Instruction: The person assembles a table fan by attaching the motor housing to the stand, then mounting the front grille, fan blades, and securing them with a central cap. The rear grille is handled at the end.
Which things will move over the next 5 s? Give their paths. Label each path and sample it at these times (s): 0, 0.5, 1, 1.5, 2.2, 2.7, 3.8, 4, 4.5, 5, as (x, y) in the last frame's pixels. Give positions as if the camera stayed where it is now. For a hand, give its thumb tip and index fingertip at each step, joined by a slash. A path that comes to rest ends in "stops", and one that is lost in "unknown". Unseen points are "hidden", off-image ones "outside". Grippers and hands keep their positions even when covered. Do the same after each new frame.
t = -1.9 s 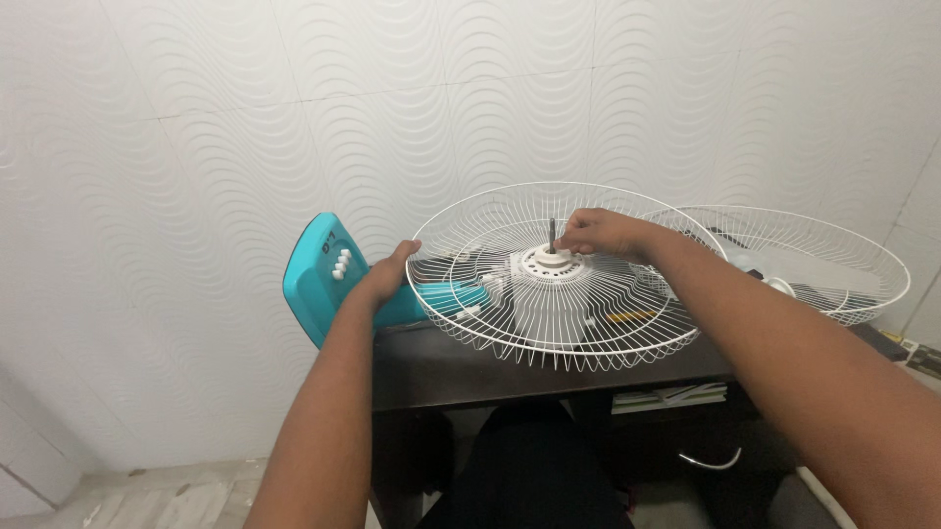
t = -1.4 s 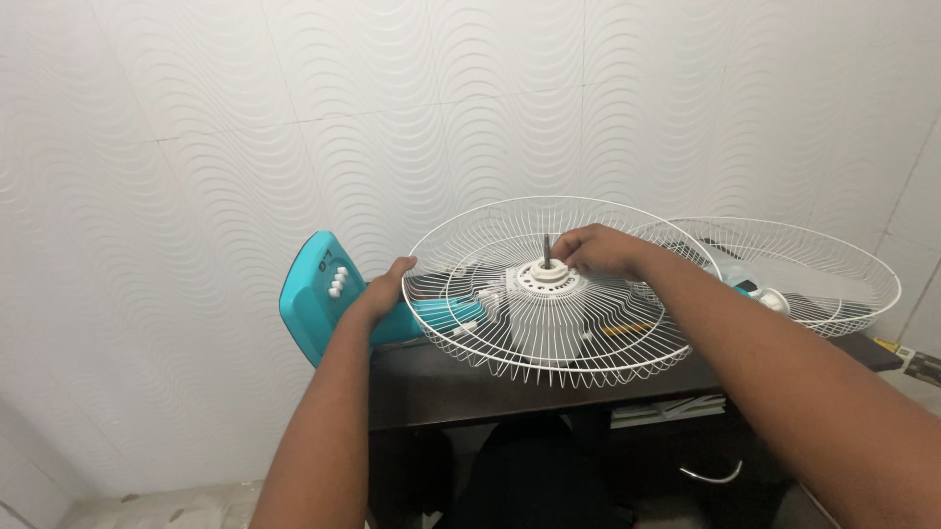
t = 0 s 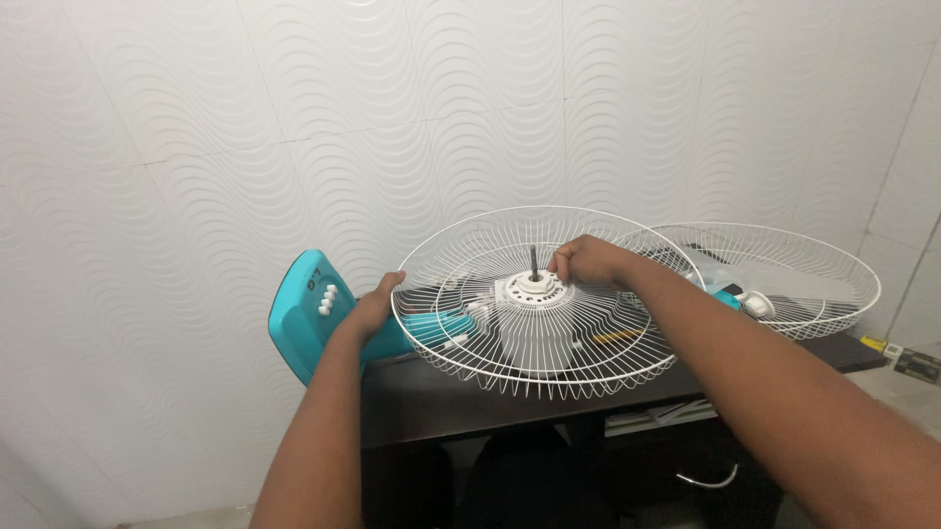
right hand: (568, 280)/(558, 280) (565, 272)/(551, 277) (548, 260)/(552, 277) (561, 287)/(531, 269) (556, 285)/(545, 278) (547, 286)/(548, 283) (546, 292)/(539, 273) (543, 290)/(536, 260) (531, 299)/(527, 266) (510, 293)/(541, 281)

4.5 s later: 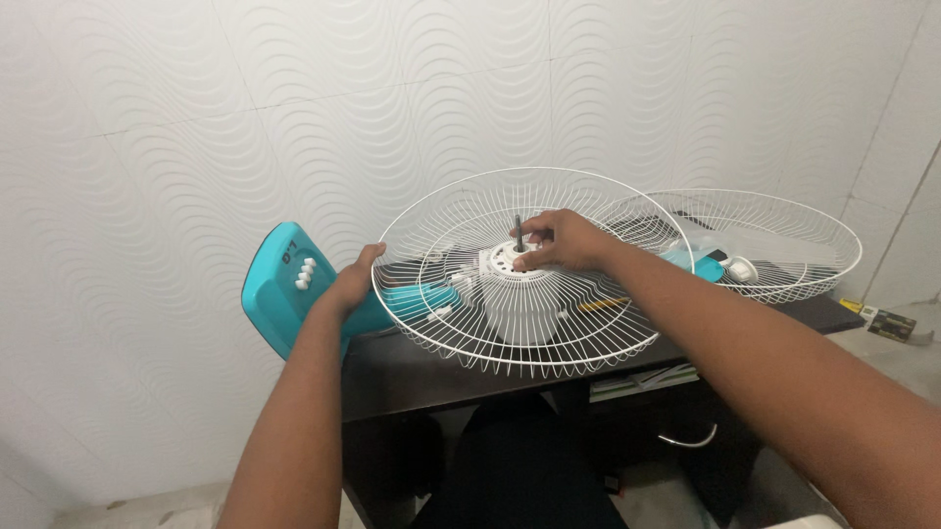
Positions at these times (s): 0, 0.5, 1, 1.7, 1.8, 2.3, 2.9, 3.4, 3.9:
right hand: (516, 270)/(512, 236) (495, 264)/(526, 252) (534, 264)/(515, 242) (511, 267)/(507, 243) (506, 268)/(509, 248) (537, 221)/(522, 226) (541, 263)/(515, 227) (522, 268)/(518, 237) (514, 250)/(513, 246)

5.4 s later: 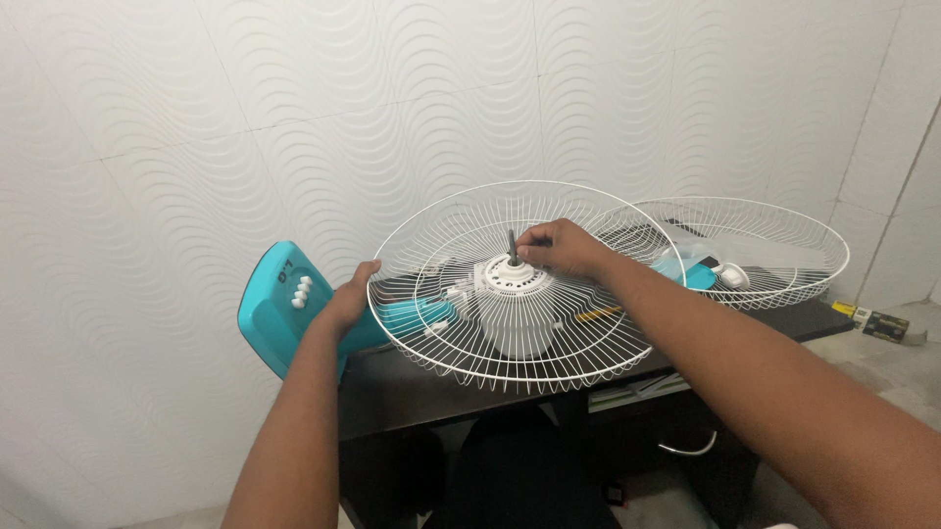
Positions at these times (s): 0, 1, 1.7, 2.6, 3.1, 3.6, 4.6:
right hand: (520, 256)/(517, 258) (544, 275)/(511, 256) (518, 281)/(508, 249) (508, 263)/(510, 254) (529, 276)/(502, 248) (518, 286)/(500, 255) (492, 283)/(509, 262)

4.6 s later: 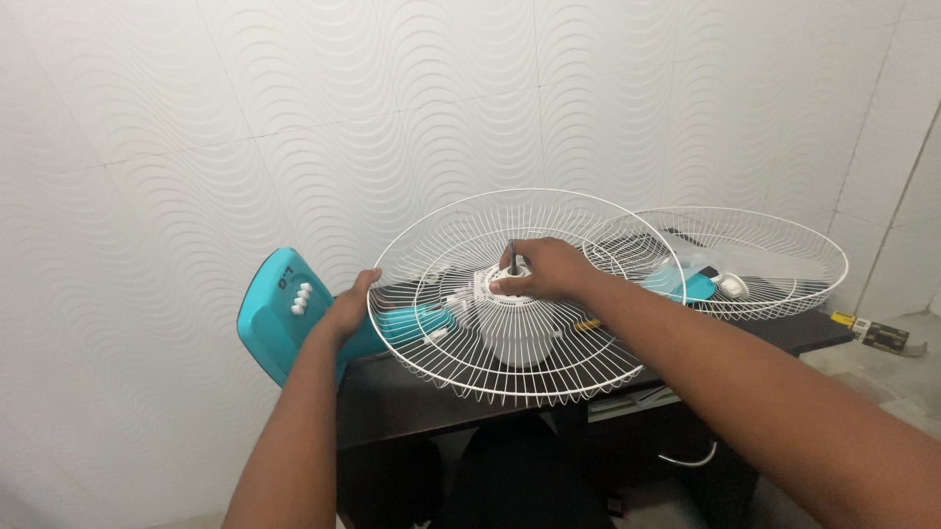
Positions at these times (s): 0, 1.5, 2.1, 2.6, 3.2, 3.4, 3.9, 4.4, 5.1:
right hand: (492, 292)/(508, 271) (520, 285)/(502, 264) (515, 295)/(512, 259) (505, 299)/(518, 260) (493, 292)/(510, 269) (494, 289)/(503, 267) (490, 292)/(511, 272) (505, 285)/(507, 265) (499, 289)/(506, 271)

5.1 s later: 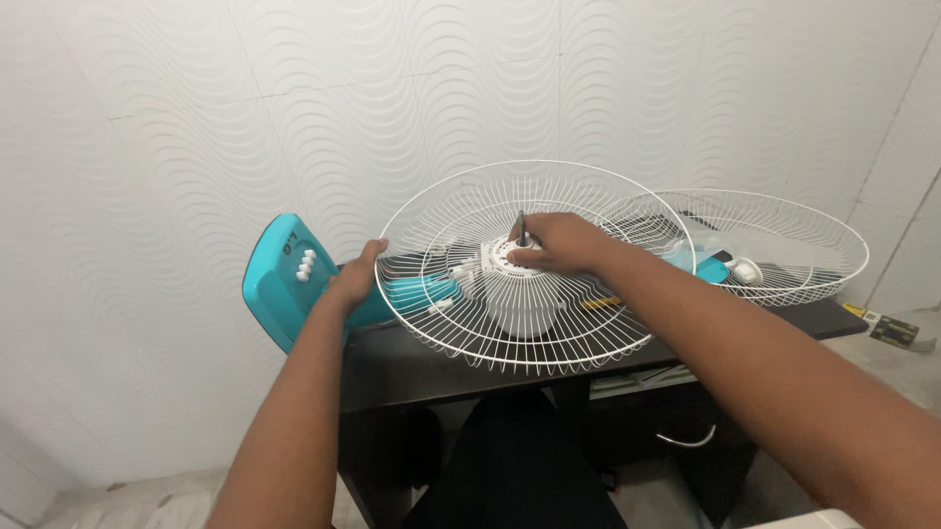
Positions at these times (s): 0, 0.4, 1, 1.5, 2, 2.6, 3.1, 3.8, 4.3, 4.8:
translucent three-blade fan propeller: (741, 248) (741, 248) (741, 248) (741, 248) (741, 248) (736, 239) (725, 237) (713, 213) (533, 254) (522, 251)
left hand: (381, 241)/(381, 255) (381, 238)/(382, 258) (387, 242)/(394, 270) (390, 249)/(396, 276) (391, 253)/(396, 277) (391, 250)/(391, 277) stops
right hand: (509, 259)/(516, 241) (506, 250)/(525, 237) (506, 260)/(526, 239) (526, 275)/(538, 241) (559, 278)/(552, 260) (699, 247)/(692, 239) (689, 247)/(685, 234) (734, 175)/(754, 162) (547, 273)/(579, 225) (539, 272)/(566, 224)

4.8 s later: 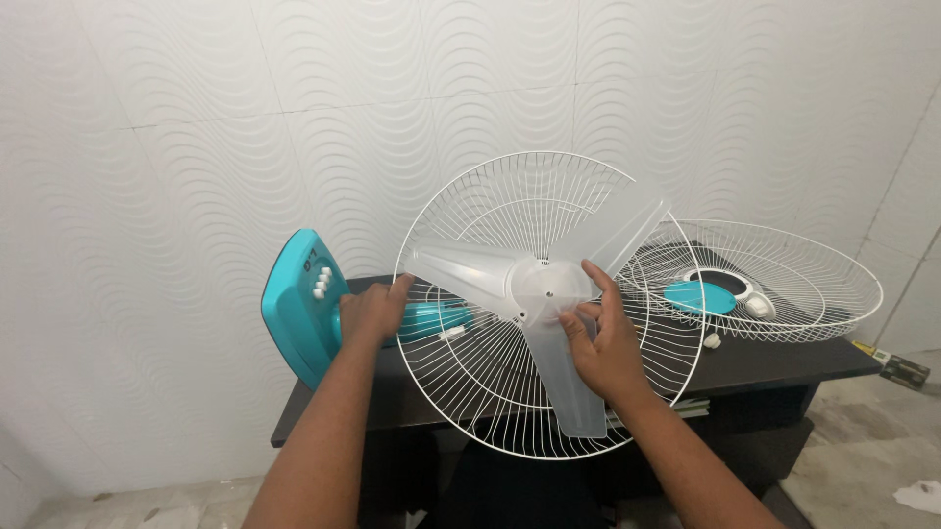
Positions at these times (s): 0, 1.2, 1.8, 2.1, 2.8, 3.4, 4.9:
right hand: (559, 313)/(588, 266) (573, 335)/(604, 304) (548, 347)/(553, 301) (543, 343)/(546, 299) (542, 320)/(555, 304) (596, 314)/(600, 352) (743, 348)/(738, 341)

